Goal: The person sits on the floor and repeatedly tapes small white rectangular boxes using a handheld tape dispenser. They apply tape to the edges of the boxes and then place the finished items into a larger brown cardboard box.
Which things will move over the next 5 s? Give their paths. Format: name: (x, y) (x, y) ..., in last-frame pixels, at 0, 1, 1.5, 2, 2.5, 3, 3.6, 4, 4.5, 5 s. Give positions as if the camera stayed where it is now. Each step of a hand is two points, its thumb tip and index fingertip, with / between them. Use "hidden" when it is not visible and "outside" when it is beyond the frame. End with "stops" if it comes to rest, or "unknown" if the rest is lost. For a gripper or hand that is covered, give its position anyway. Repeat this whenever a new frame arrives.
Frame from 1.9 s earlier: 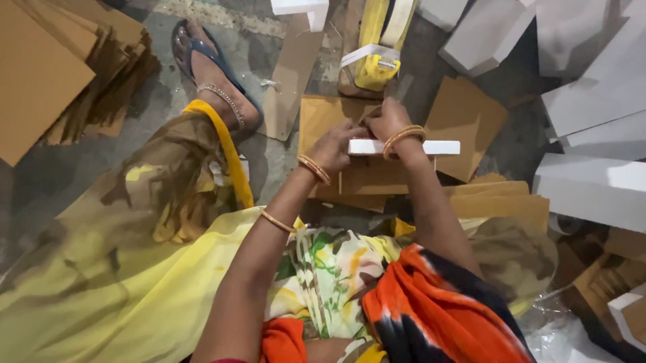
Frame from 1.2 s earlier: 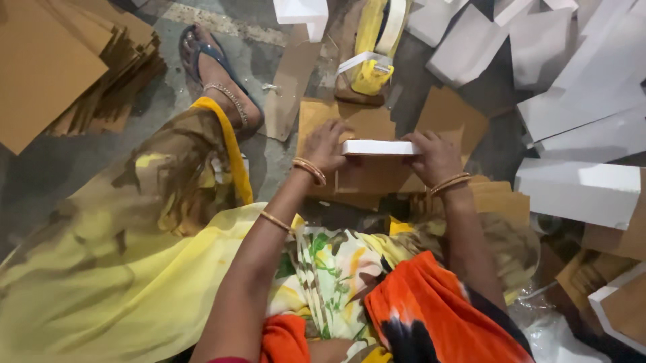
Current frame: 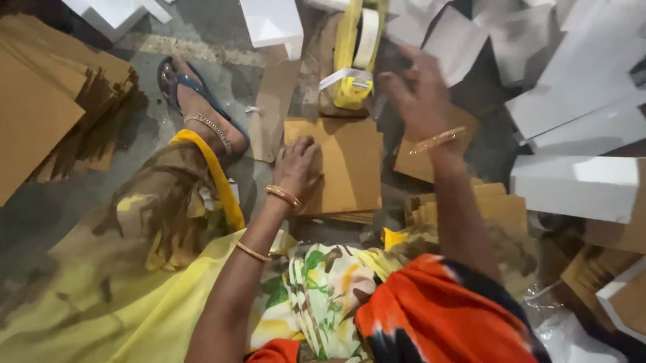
white L-shaped foam piece: (454, 45) (470, 100) (420, 123) (440, 115) (389, 142) (324, 198) (343, 179) (337, 181) (335, 172) (346, 169)
large brown cardboard sheet: (338, 166) (332, 169) (333, 176) (338, 186) (316, 205) (342, 149) (344, 150) (341, 154) (334, 145) (348, 142)
left hand: (321, 176)/(318, 146) (321, 169)/(305, 128) (309, 183)/(291, 152) (345, 169)/(355, 150) (314, 171)/(316, 131) (340, 164)/(321, 132) (347, 173)/(347, 153) (328, 176)/(324, 155) (315, 168)/(297, 145) (330, 164)/(319, 145)
right hand: (384, 79)/(400, 44) (513, 149)/(507, 136) (455, 158)/(452, 149) (466, 161)/(470, 150) (442, 177)/(460, 158) (380, 192)/(366, 173) (363, 169)/(387, 133) (361, 169)/(369, 145) (356, 168)/(372, 135) (366, 163)/(376, 142)

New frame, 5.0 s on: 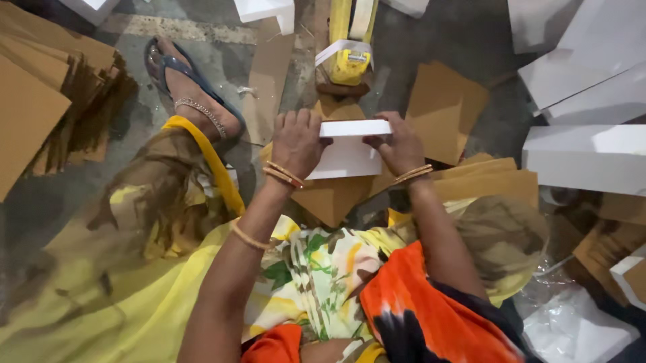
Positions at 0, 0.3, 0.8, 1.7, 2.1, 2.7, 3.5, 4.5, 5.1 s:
white L-shaped foam piece: (345, 147) (347, 146) (349, 144) (369, 127) (350, 130) (348, 130) (346, 129) (319, 114) (326, 110)
small brown cardboard sheet: (446, 111) (447, 101) (450, 107) (306, 167) (303, 178) (315, 163) (330, 163) (269, 140) (299, 138)
left hand: (329, 142)/(317, 123) (334, 142)/(327, 117) (334, 139)/(327, 118) (316, 122)/(320, 114) (328, 139)/(328, 119) (313, 137)/(318, 118) (319, 140)/(319, 113) (300, 118)/(302, 106) (307, 123)/(306, 107)
right hand: (367, 140)/(378, 118) (406, 125)/(427, 104) (459, 114)/(461, 103) (343, 189)/(328, 165) (353, 201)/(333, 178) (348, 195)/(340, 165) (378, 120)/(376, 113) (371, 63)/(369, 64) (358, 129)/(370, 118)

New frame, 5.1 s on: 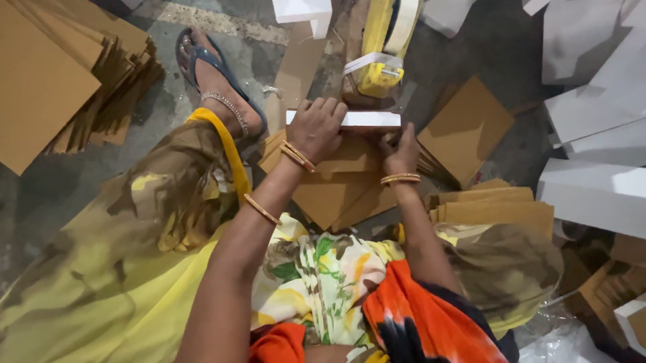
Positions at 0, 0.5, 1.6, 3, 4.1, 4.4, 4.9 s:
white L-shaped foam piece: (355, 120) (362, 120) (374, 147) (405, 143) (397, 152) (387, 156) (387, 152)
small brown cardboard sheet: (351, 152) (356, 151) (368, 173) (398, 173) (384, 176) (378, 183) (378, 182)
left hand: (338, 132)/(339, 116) (337, 124)/(343, 113) (355, 146)/(365, 133) (364, 146)/(364, 122) (347, 151)/(363, 129) (346, 167)/(354, 145) (344, 164)/(353, 135)
right hand: (383, 141)/(397, 132) (397, 100)/(411, 71) (400, 166)/(404, 141) (367, 157)/(365, 152) (374, 110)/(399, 69) (368, 117)/(393, 81) (357, 120)/(353, 111)

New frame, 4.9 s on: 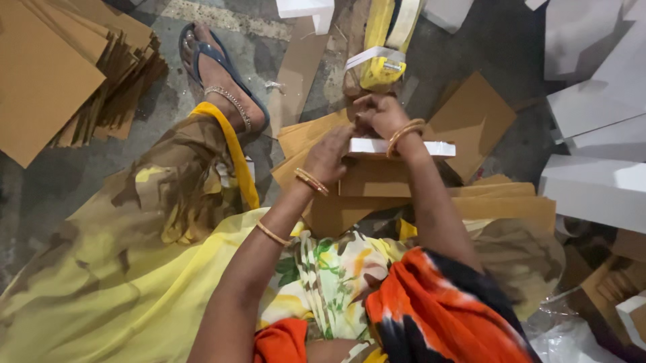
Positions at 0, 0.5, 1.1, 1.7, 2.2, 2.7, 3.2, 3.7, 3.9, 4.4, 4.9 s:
white L-shaped foam piece: (389, 147) (387, 148) (396, 143) (379, 123) (370, 128) (370, 116) (368, 113) (368, 113) (367, 112) (373, 148) (378, 146)
small brown cardboard sheet: (380, 176) (379, 178) (384, 174) (386, 152) (367, 156) (363, 150) (362, 148) (364, 145) (360, 147) (371, 178) (371, 178)
left hand: (346, 159)/(354, 130) (349, 161)/(363, 133) (349, 155)/(351, 130) (360, 138)/(371, 111) (358, 131)/(361, 119) (355, 123)/(357, 111) (352, 128)/(357, 110) (350, 127)/(360, 107) (350, 125)/(359, 109) (361, 149)/(373, 136) (353, 145)/(363, 130)
right hand: (359, 115)/(355, 106) (359, 118)/(356, 107) (377, 154)/(374, 129) (423, 159)/(428, 145) (428, 68)/(423, 64) (397, 136)/(396, 135) (396, 137)/(407, 130) (398, 93)/(410, 65) (390, 95)/(401, 65) (398, 143)/(394, 125) (408, 166)/(408, 140)

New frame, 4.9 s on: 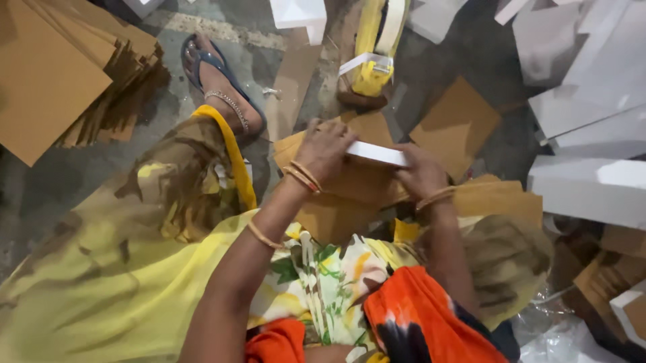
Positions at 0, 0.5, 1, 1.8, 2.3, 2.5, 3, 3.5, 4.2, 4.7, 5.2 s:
white L-shaped foam piece: (367, 151) (383, 152) (397, 139) (396, 138) (389, 136) (386, 140) (378, 154) (377, 158) (375, 153) hidden hidden
white L-shaped foam piece: (591, 188) (591, 188) (591, 188) (591, 188) (591, 188) (591, 188) (591, 188) (591, 188) (591, 188) (591, 188) (605, 181)
small brown cardboard sheet: (361, 182) (375, 177) (384, 170) (377, 167) (379, 169) (377, 169) (373, 181) (373, 184) (371, 178) hidden hidden
left hand: (343, 150)/(352, 136) (334, 159)/(342, 138) (352, 135)/(355, 119) (359, 148)/(357, 124) (346, 150)/(355, 125) (344, 144)/(357, 117) (337, 170)/(349, 147) (349, 172)/(360, 145) (342, 170)/(338, 146) (336, 170)/(332, 143) (339, 174)/(337, 143)
right hand: (397, 170)/(396, 145) (406, 75)/(401, 70) (368, 153)/(365, 149) (382, 146)/(384, 143) (374, 97)/(386, 72) (366, 99)/(383, 63) (348, 126)/(342, 115) (348, 133)/(342, 116) (404, 164)/(403, 136) (435, 164)/(444, 85) (602, 165)/outside

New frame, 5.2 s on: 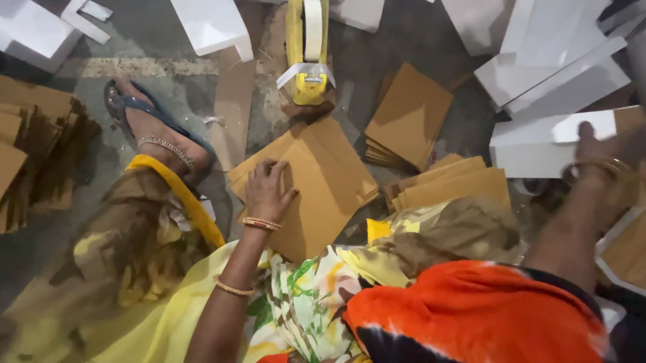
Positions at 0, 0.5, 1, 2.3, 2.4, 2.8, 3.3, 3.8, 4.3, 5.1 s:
white L-shaped foam piece: (553, 144) (432, 145) (278, 146) (298, 231) (293, 233) (291, 226) (304, 194) (310, 171) (315, 170) (308, 176)
large brown cardboard sheet: (308, 192) (308, 192) (308, 192) (260, 183) (264, 182) (294, 172) (306, 160) hidden hidden hidden
left hand: (294, 193)/(284, 162) (290, 189)/(280, 163) (244, 173)/(246, 159) (301, 185)/(303, 172) (303, 189)/(302, 167) (299, 179)/(295, 172) (307, 189)/(304, 162) (307, 162)/(300, 143) (291, 165)/(281, 141) (274, 155)/(264, 139)

